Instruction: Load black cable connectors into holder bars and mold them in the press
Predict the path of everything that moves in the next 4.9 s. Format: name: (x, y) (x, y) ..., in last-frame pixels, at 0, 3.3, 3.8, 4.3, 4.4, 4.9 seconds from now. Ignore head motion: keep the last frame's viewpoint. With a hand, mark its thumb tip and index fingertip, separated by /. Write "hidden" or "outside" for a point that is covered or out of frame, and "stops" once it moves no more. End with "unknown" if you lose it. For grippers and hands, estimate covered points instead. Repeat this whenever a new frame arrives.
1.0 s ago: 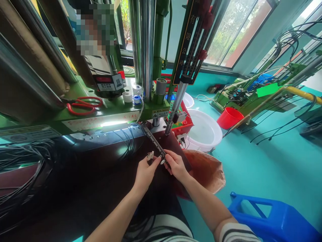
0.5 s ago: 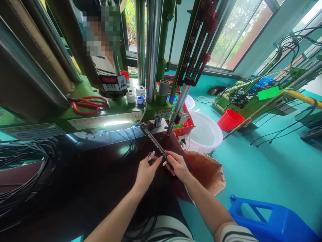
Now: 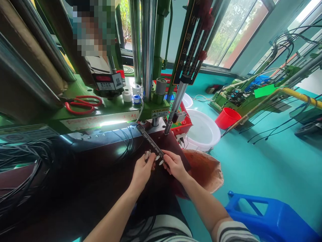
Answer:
metal connector holder bar: (151, 141) hidden hidden (153, 149) (149, 149) (150, 148)
bunch of black cables with bare metal connectors: (148, 157) hidden hidden (146, 160) (140, 159) (140, 157)
right hand: (164, 155)/(159, 151) (161, 163)/(158, 154) (161, 163)/(158, 154) (164, 159)/(157, 154) stops

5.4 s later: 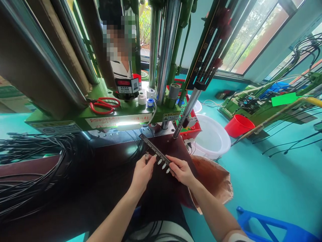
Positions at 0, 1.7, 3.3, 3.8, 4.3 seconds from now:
metal connector holder bar: (157, 152) (158, 151) (167, 152) stops
bunch of black cables with bare metal connectors: (148, 159) hidden (161, 164) stops
right hand: (171, 162)/(165, 156) (172, 160)/(166, 156) (168, 151)/(170, 150) unknown

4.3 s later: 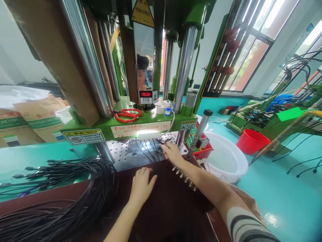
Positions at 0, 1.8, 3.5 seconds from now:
bunch of black cables with bare metal connectors: (179, 187) (179, 187) (183, 203)
bunch of black cables with molded plugs: (149, 151) (159, 167) (127, 235)
left hand: (154, 176)/(154, 173) (162, 156)/(166, 156) (136, 225)/(136, 218)
right hand: (160, 143)/(160, 149) (161, 134)/(159, 137) (207, 192)/(201, 186)

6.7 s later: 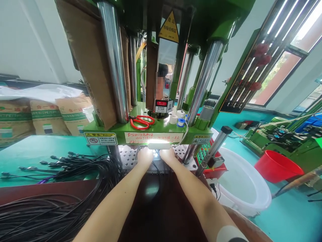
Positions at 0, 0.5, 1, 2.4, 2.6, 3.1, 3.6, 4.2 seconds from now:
bunch of black cables with bare metal connectors: (158, 173) (161, 174) (160, 173) (157, 163) (154, 166) (158, 176) stops
left hand: (149, 150)/(151, 151) (156, 152)/(156, 154) (154, 152)/(155, 152) (149, 153)/(146, 162) (146, 159)/(142, 170) (141, 175)/(140, 186) (157, 199)/(148, 213) (163, 225)/outside

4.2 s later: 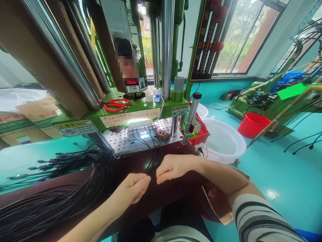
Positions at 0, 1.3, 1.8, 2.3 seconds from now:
left hand: (152, 177)/(140, 192) (145, 157)/(147, 160) (146, 158)/(147, 162) (148, 161)/(148, 164)
right hand: (158, 184)/(163, 186) (147, 134)/(145, 133) unknown

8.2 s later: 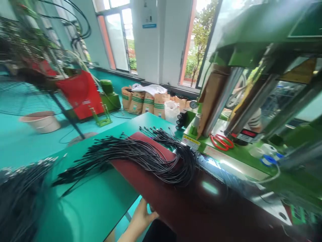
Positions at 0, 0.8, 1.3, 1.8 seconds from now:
large bundle of black molded cables: (146, 156) (145, 150) (158, 148) (153, 155)
left hand: (160, 208)/(156, 195) (113, 145)/(111, 153) (141, 126)/(133, 130) (88, 176)/(91, 161)

